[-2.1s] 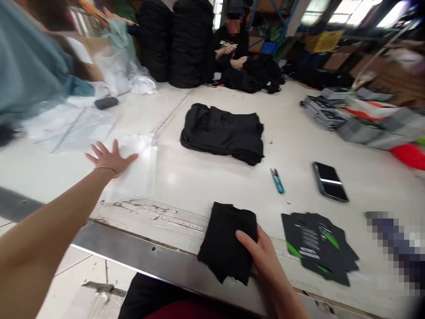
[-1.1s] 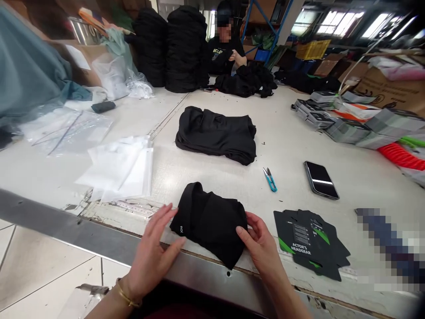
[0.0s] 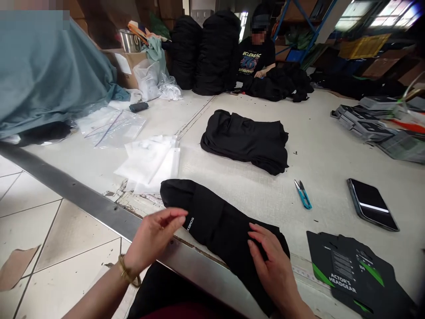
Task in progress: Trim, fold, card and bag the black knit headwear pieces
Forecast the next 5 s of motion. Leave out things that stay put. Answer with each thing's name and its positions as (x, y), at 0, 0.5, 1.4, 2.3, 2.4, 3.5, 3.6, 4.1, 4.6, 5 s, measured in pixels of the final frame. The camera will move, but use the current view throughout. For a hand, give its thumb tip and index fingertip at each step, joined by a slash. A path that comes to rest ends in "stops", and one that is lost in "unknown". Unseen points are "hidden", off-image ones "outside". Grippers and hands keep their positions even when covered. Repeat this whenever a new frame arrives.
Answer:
black knit balaclava: (224, 232) (221, 233) (217, 256) (214, 252) (213, 250) (216, 230) (219, 231) (215, 228) (220, 228) (215, 221)
left hand: (186, 220)/(188, 216) (197, 208)/(194, 189) (170, 248)/(182, 236) (210, 198)/(212, 205) (210, 198)/(211, 205) (205, 197)/(208, 192) (204, 197)/(208, 194) (204, 198)/(207, 199) (217, 188)/(216, 179) (211, 182)/(214, 184)
right hand: (253, 243)/(249, 234) (265, 236)/(265, 224) unknown

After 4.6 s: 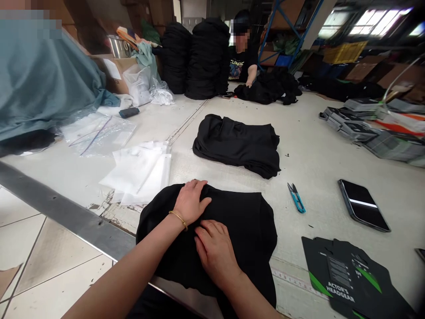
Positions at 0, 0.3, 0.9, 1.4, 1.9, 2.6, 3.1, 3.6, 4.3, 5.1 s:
black knit balaclava: (211, 239) (206, 231) (211, 222) (208, 244) (207, 245) (199, 245) (195, 245) (194, 245) (207, 234) (209, 229)
left hand: (208, 196)/(207, 186) (201, 189)/(205, 191) (198, 189)/(202, 184) (215, 204)/(207, 180) (215, 201)/(207, 179) (210, 284)/(212, 277) (263, 245)/(259, 207) (266, 238)/(260, 205) (244, 182)/(241, 180) (251, 183)/(249, 184)
right hand: (199, 236)/(194, 231) (208, 208)/(207, 197) (241, 202)/(247, 190) (257, 240)/(261, 223) (252, 317)/(253, 285) outside (264, 229)/(260, 219) (301, 262)/(302, 244) (265, 193)/(267, 190) (264, 196)/(267, 193)

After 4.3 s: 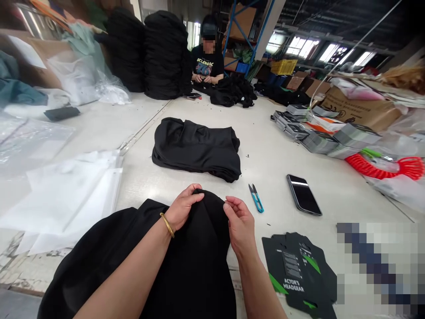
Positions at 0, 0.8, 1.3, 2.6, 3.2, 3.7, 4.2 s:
left hand: (205, 194)/(203, 192) (211, 195)/(211, 195) (208, 192)/(210, 192) (186, 177)/(191, 176) (208, 201)/(209, 194) (210, 202)/(210, 197) (212, 207)/(214, 196)
right hand: (226, 203)/(229, 198) (225, 207)/(228, 201) (227, 206)/(229, 202) (218, 211)/(217, 209) (220, 210)/(219, 207) (222, 212)/(224, 205) (219, 212)/(216, 207)

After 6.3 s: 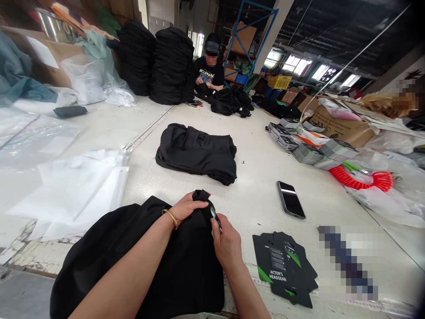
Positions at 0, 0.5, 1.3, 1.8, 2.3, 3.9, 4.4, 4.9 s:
black knit balaclava: (156, 261) (155, 259) (164, 245) (156, 222) (163, 238) (164, 229) (187, 210) (169, 221)
teal thread snips: (216, 217) (226, 218) (237, 216) hidden hidden (249, 205) stops
left hand: (209, 203)/(210, 195) (210, 204)/(212, 195) (207, 198)/(207, 190) (199, 184)/(210, 190) (202, 186)/(198, 180) unknown
right hand: (214, 220)/(213, 217) (217, 213)/(221, 209) (231, 215)/(238, 209) unknown

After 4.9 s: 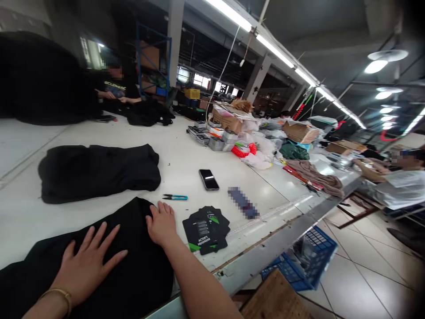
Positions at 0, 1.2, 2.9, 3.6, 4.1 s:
black knit balaclava: (103, 264) (119, 252) stops
left hand: (123, 249)/(118, 226) (131, 261)/(123, 225) (107, 159)/(105, 160) (105, 167)/(103, 158) (131, 169)/(125, 160)
right hand: (148, 216)/(151, 206) (143, 219)/(143, 210) unknown

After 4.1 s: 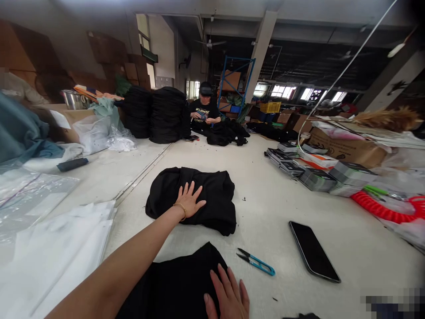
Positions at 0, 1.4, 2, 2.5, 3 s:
black knit balaclava: (179, 285) (168, 312) (192, 263) (189, 280) (174, 306)
left hand: (206, 201)/(202, 187) outside (38, 292)/(58, 281) (40, 315)/(54, 314) outside
right hand: (206, 292)/(209, 271) outside (290, 296)/(282, 270) outside outside

